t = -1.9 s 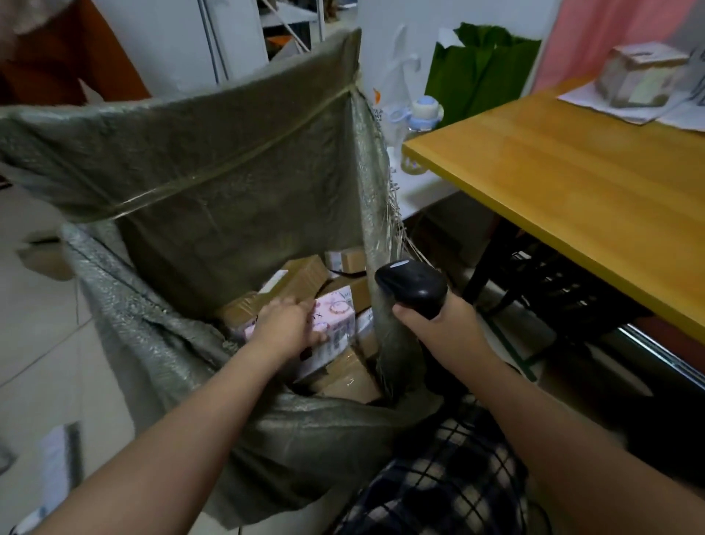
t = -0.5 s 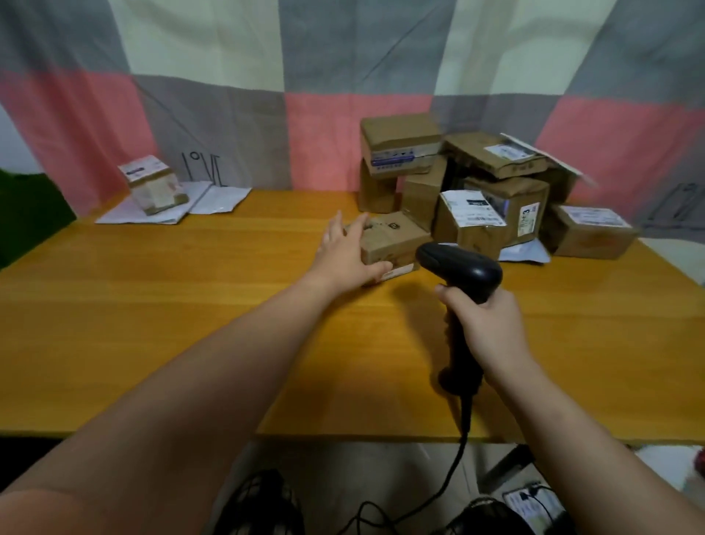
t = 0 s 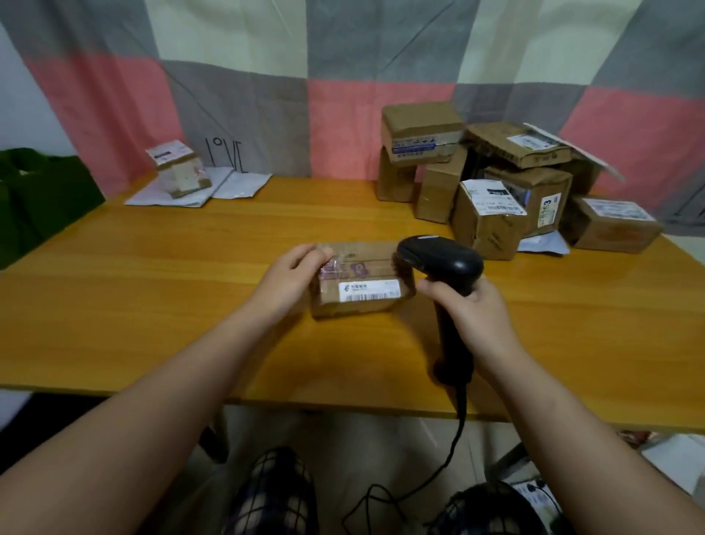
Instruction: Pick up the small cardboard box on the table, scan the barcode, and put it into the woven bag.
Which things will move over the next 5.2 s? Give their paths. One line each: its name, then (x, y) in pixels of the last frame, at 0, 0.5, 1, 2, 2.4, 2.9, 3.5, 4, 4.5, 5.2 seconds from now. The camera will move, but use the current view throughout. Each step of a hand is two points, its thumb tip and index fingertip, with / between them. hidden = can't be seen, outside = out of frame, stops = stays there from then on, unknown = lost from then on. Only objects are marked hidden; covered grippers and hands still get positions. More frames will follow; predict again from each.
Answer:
black barcode scanner: (448, 289) (384, 307) (385, 345) (284, 390) outside outside (4, 532) (239, 339) (240, 174) (246, 189)
small cardboard box with red print: (361, 279) (312, 316) (290, 288) (125, 386) outside outside outside outside stops
white padded mailer marked 7502: (171, 193) (171, 193) (171, 193) (171, 193) (171, 193) (171, 193) (171, 193) (171, 193) (171, 193) (186, 205)
small white plastic mailer: (242, 185) (242, 185) (242, 185) (242, 185) (242, 185) (242, 185) (242, 185) (242, 185) (242, 185) (223, 190)
left hand: (327, 247)/(332, 256) (303, 318)/(278, 258) (295, 297)/(252, 244) (193, 380)/(118, 313) outside outside outside (120, 349)/(100, 316) (190, 212)/(156, 158) (194, 173)/(178, 156)
right hand: (415, 280)/(422, 266) (349, 287)/(354, 281) (357, 338)/(376, 363) (245, 403)/(252, 402) outside outside outside (202, 338)/(216, 349) (216, 176)/(224, 172) (227, 188)/(233, 190)

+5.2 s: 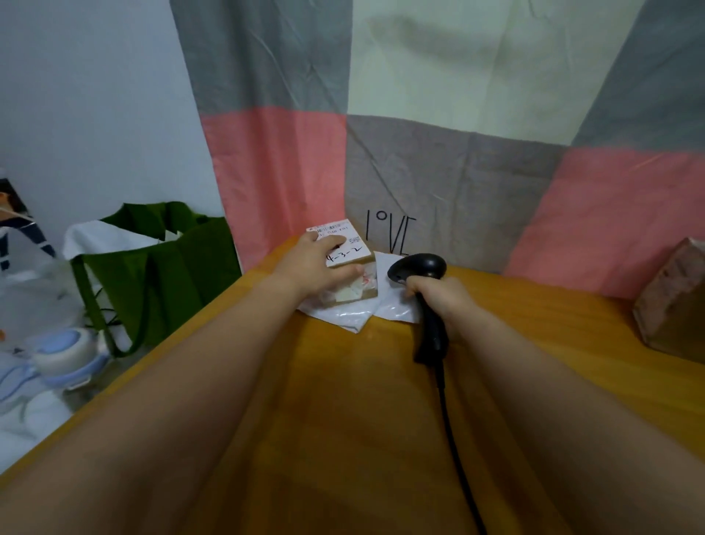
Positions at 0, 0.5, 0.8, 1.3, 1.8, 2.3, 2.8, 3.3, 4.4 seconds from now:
black barcode scanner: (426, 296) (609, 515) outside hidden hidden hidden hidden hidden hidden
small cardboard box labelled 032: (344, 260) (425, 419) outside outside outside outside outside hidden hidden
white padded mailer marked 7502: (344, 312) outside outside hidden hidden hidden hidden hidden hidden
small white plastic mailer: (393, 292) (541, 519) outside hidden hidden hidden hidden hidden hidden
left hand: (360, 265)/(339, 235) (461, 449)/(414, 360) outside outside outside outside outside unknown
right hand: (402, 293)/(404, 291) (565, 517)/(553, 503) outside unknown

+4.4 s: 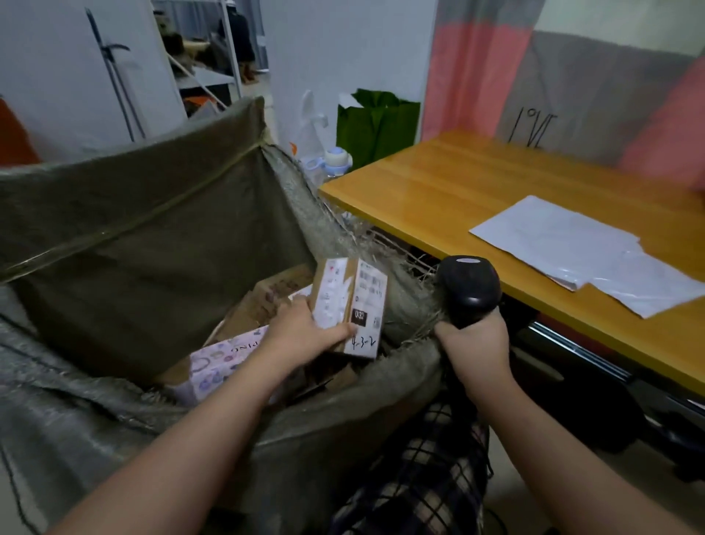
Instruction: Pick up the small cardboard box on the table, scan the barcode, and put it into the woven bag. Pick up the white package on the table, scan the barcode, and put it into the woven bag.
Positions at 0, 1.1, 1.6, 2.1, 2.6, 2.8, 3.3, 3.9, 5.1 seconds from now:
black barcode scanner: (468, 290) (637, 281) (676, 286) outside (697, 259) (694, 251) (678, 256) (593, 256) (394, 286)
small cardboard box labelled 032: (350, 307) hidden hidden hidden hidden hidden hidden (332, 377) (332, 377)
white padded mailer marked 7502: (551, 239) (551, 239) (548, 223) (608, 209) (575, 239) (559, 219) (551, 217) (478, 216) (256, 293)
left hand: (358, 328)/(321, 306) (534, 283)/(516, 247) (567, 240)/(549, 246) (557, 157)/(579, 155) (528, 197)/(532, 197) (519, 180)/(514, 179) (517, 181)/(517, 178) (440, 198)/(439, 197) (322, 284)/(316, 271)
right hand: (435, 319)/(458, 291) (599, 273)/(604, 287) (641, 275)/(635, 295) (681, 249)/(701, 212) (652, 251)/(693, 236) (645, 247)/(658, 249) (642, 254)/(642, 269) (551, 263)/(564, 266) (373, 294)/(384, 288)

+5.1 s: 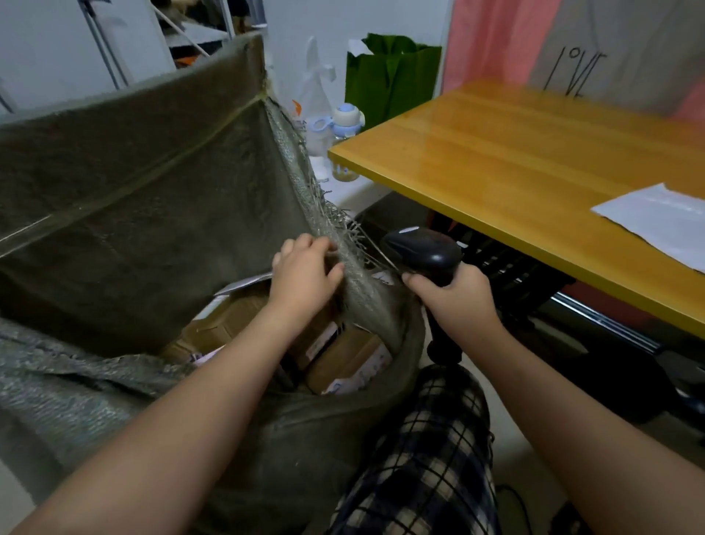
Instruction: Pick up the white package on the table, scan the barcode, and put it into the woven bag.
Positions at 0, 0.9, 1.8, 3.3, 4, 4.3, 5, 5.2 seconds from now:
black barcode scanner: (427, 263) outside outside outside (338, 268) (360, 249) (366, 262) (397, 249)
small white plastic mailer: (661, 221) (639, 226) (627, 189) (607, 214) (231, 229) (285, 219) (285, 256) (293, 258)
left hand: (341, 261)/(333, 245) outside/(688, 248) (645, 186)/(652, 175) (575, 193)/(566, 216) (193, 238)/(193, 240) (255, 250)/(256, 251) (254, 267)/(259, 265) (280, 263)/(277, 240)
right hand: (402, 272)/(415, 264) outside outside outside (318, 287)/(332, 286) (343, 263)/(357, 260) (348, 276)/(361, 270) (377, 262)/(389, 257)

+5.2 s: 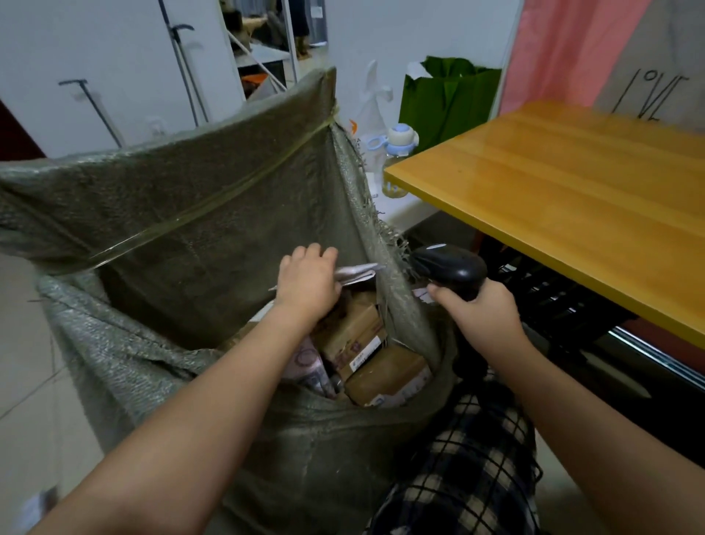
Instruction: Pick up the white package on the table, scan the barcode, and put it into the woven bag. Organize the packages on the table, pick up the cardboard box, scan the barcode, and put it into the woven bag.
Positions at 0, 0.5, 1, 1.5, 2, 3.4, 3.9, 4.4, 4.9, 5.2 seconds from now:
black barcode scanner: (452, 274) outside outside outside outside stops
left hand: (334, 276)/(332, 254) (642, 254)/(636, 218) outside outside outside outside outside/(657, 186) outside outside outside
right hand: (429, 284)/(440, 280) outside outside outside outside outside outside outside outside outside

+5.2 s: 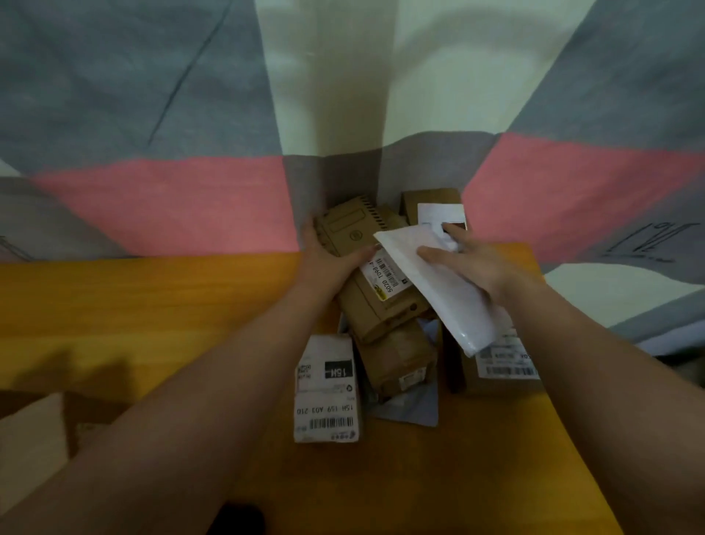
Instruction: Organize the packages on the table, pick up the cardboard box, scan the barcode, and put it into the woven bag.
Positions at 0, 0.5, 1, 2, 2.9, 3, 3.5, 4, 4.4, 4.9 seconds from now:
black barcode scanner: (237, 521) (237, 521) (237, 521) (237, 521) (237, 521) (237, 521) (237, 521) (237, 521) (237, 521) outside
flat printed cardboard box: (369, 268) (254, 325) (41, 448) hidden outside stops
white bubble envelope: (443, 285) (312, 332) (172, 425) (93, 528) stops
cardboard box with green-marked label: (496, 362) (496, 362) (496, 362) (496, 362) (496, 345) (491, 341) (439, 340) (60, 476) outside outside
larger cardboard box labelled 15H: (435, 212) (351, 258) (300, 286) (318, 279) (239, 343) stops
long cardboard box with blue-white label: hidden (273, 249) (273, 249) (243, 296) (128, 368) stops
left hand: (376, 247)/(311, 211) (252, 311)/(179, 280) outside (279, 270)/(266, 230) (369, 381)/(371, 331) (399, 394)/(401, 349) (381, 381)/(360, 333) outside outside outside
right hand: (418, 245)/(440, 221) (289, 288)/(334, 266) (199, 361)/(227, 312) (317, 261)/(350, 228) (440, 378)/(485, 339) (442, 378)/(500, 329) (417, 406)/(454, 308) outside outside outside

